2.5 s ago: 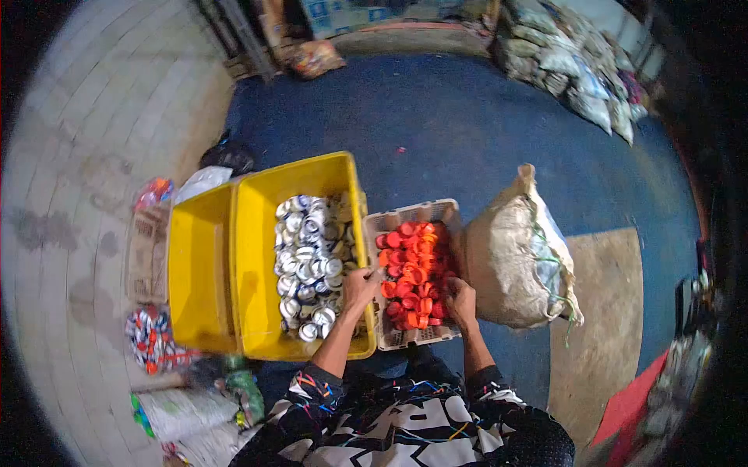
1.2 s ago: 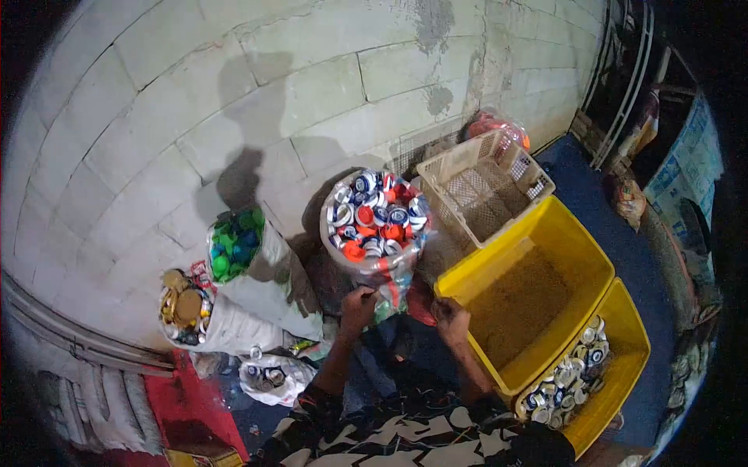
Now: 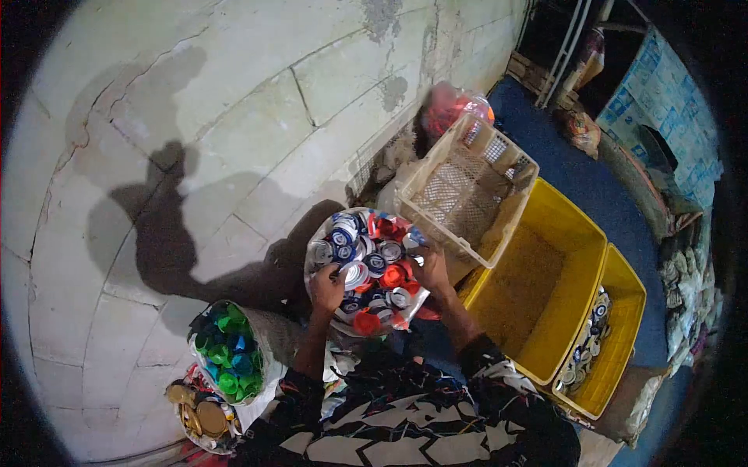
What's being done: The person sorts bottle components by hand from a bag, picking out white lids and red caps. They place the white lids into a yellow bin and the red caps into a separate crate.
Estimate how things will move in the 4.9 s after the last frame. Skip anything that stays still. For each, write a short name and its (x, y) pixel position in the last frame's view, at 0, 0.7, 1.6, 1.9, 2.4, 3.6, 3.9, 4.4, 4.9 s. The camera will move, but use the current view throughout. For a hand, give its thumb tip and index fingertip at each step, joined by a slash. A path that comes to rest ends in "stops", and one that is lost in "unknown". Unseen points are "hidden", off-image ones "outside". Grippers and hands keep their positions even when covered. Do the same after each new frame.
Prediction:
white lid with blue band: hidden (373, 284) (378, 268) (376, 264) (382, 253) (405, 253) (443, 266) (546, 307) (618, 320)
pair of white lids: (414, 241) (421, 258) (418, 266) (398, 271) (395, 275) (430, 283) (480, 302) (564, 350) (627, 360)
left hand: (344, 271)/(337, 265) (367, 276)/(365, 271) (377, 282)/(381, 276) (373, 250)/(390, 245) (376, 254)/(383, 254) (404, 260)/(418, 260) (437, 268)/(437, 268) (541, 310)/(531, 304) (616, 316)/(609, 312)
right hand: (411, 258)/(409, 249) (424, 274)/(419, 271) (410, 283)/(424, 278) (390, 286)/(402, 277) (387, 286)/(400, 284) (427, 311)/(423, 298) (471, 328)/(471, 317) (550, 369)/(553, 359) (617, 373)/(620, 367)

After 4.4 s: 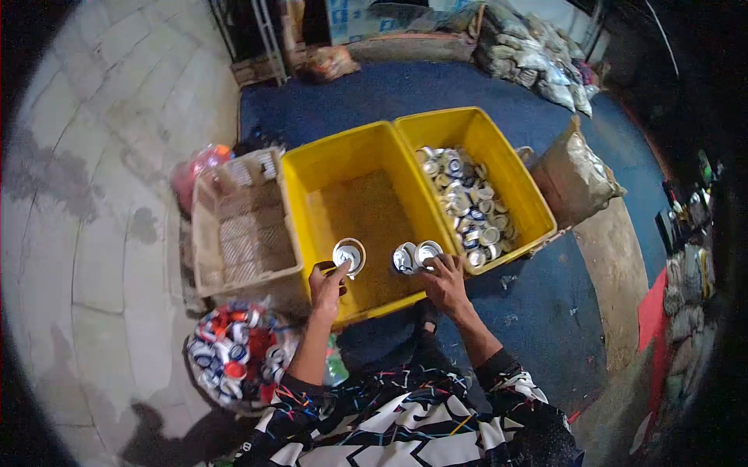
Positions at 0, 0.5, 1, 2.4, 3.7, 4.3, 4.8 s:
white lid with blue band: (348, 255) (454, 165) hidden hidden hidden hidden hidden
pair of white lids: (417, 256) (509, 176) (475, 147) hidden hidden hidden hidden
white lid: hidden hidden hidden hidden (282, 320) (265, 339) (282, 331)
left hand: (348, 261)/(339, 265) (449, 165)/(439, 170) (427, 138)/(425, 145) (247, 369)/(243, 371) (223, 336)/(217, 331) (233, 360)/(227, 357) (250, 350)/(249, 344)
right hand: (426, 281)/(417, 273) (513, 195)/(509, 188) (485, 149)/(479, 143) (275, 342)/(273, 340) (293, 334)/(289, 328) (278, 351)/(274, 346) (301, 348)/(289, 342)

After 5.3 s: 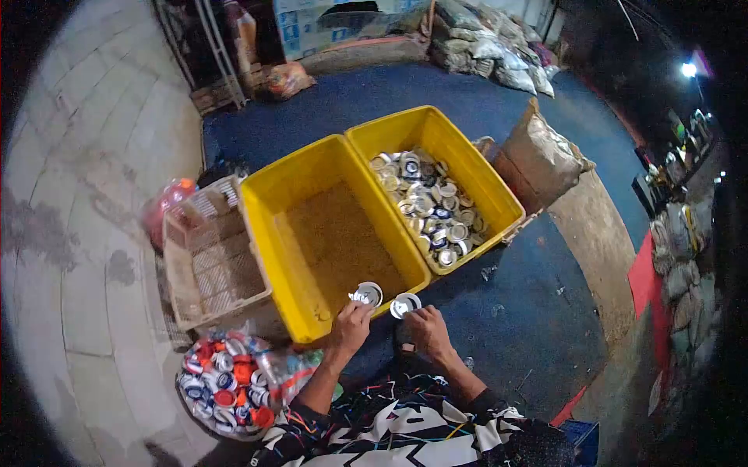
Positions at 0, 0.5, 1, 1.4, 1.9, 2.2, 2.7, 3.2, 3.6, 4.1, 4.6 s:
white lid: (368, 295) (439, 205) hidden hidden hidden hidden hidden hidden hidden hidden hidden
white lid: (406, 306) (482, 208) hidden hidden hidden hidden hidden hidden hidden hidden hidden
white lid: hidden hidden hidden hidden (232, 347) (233, 348) (243, 348) (277, 355) (253, 363) (237, 361) (288, 326)
white lid with blue top: hidden hidden hidden (225, 380) (225, 380) (225, 380) (225, 380) (227, 361) (216, 377) (197, 380) (254, 332)
left hand: (372, 311)/(371, 307) (451, 212)/(448, 208) (354, 291)/(347, 307) (268, 379)/(267, 384) (235, 411)/(226, 404) (232, 400)/(222, 395) (241, 357)/(239, 355) (232, 369)/(229, 369) (213, 389)/(216, 386) (196, 397)/(197, 401) (251, 350)/(250, 348)
right hand: (411, 324)/(406, 318) (491, 222)/(490, 212) (434, 259)/(432, 255) (311, 308)/(307, 305) (241, 351)/(238, 349) (244, 353)/(241, 350) (255, 361)/(253, 355) (288, 370)/(285, 364) (270, 378)/(264, 373) (254, 376)/(249, 372) (304, 341)/(298, 341)

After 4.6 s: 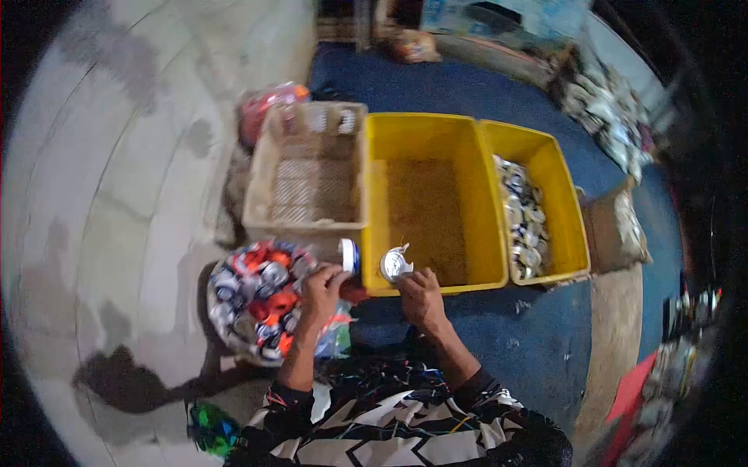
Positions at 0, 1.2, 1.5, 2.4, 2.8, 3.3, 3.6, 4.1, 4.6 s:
red cap: (292, 346) (292, 346) (292, 346) (291, 347) (292, 343) (368, 304) (484, 303) (583, 290) (608, 226)
red ring cap: hidden hidden hidden (311, 305) (327, 312) (414, 310) (516, 317) (592, 319) (618, 245)
left hand: (344, 274)/(342, 271) (440, 257)/(431, 261) (334, 310)/(327, 313) (281, 331)/(275, 319) (295, 356)/(294, 350) (373, 324)/(371, 320) (492, 319)/(490, 317) (587, 299)/(588, 296) (613, 232)/(612, 231)
right hand: (404, 286)/(399, 284) (508, 245)/(508, 240) (406, 266)/(404, 262) (320, 320)/(317, 307) (339, 331)/(332, 323) (419, 332)/(412, 323) (511, 335)/(514, 329) (586, 330)/(590, 326) (615, 256)/(617, 252)

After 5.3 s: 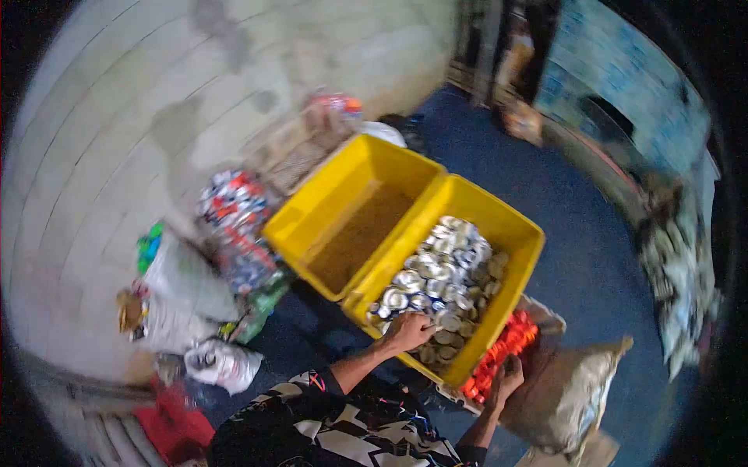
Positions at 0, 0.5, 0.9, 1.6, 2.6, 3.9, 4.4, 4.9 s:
white lid: hidden hidden hidden (193, 199) (192, 180) (215, 192) (287, 246) (421, 255)
white lid: hidden hidden hidden hidden (220, 181) (234, 193) (303, 275) (456, 281)
left hand: (437, 329)/(419, 330) (275, 322)/(267, 333) (220, 301)/(220, 312) (197, 219)/(195, 221) (192, 184)/(195, 181) (210, 199)/(220, 187) (274, 256)/(295, 239) (414, 250)/(417, 241)
right hand: (507, 361)/(508, 356) (343, 296)/(345, 291) (261, 280)/(263, 275) (208, 194)/(210, 190) (212, 190)/(214, 187) (232, 197)/(237, 195) (302, 284)/(304, 276) (445, 299)/(434, 293)

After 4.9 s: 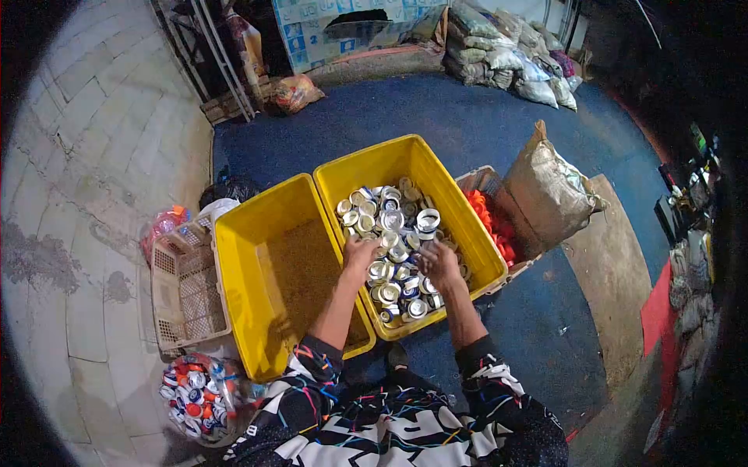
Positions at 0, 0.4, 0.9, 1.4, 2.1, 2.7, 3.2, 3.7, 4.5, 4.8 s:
white and blue lids: hidden hidden hidden (187, 425) (173, 436) (179, 442) (159, 425) (159, 410) (160, 405) (182, 378)
white lid with blue band: hidden hidden hidden (164, 392) (164, 392) (158, 396) (158, 403) (161, 405) (168, 385) (227, 366)
left hand: (380, 239)/(369, 233) (329, 295)/(330, 301) (221, 392)/(224, 393) (198, 431)/(193, 432) (175, 435)/(177, 434) (178, 443)/(177, 441) (155, 418)/(157, 416) (165, 419)/(165, 418) (162, 416)/(166, 411) (179, 389)/(186, 387)
right hand: (437, 239)/(426, 246) (415, 290)/(408, 288) (272, 343)/(272, 337) (207, 399)/(208, 393) (167, 396)/(166, 391) (156, 391)/(154, 384) (161, 403)/(157, 395) (158, 404)/(162, 399) (171, 384)/(177, 388) (229, 370)/(234, 371)

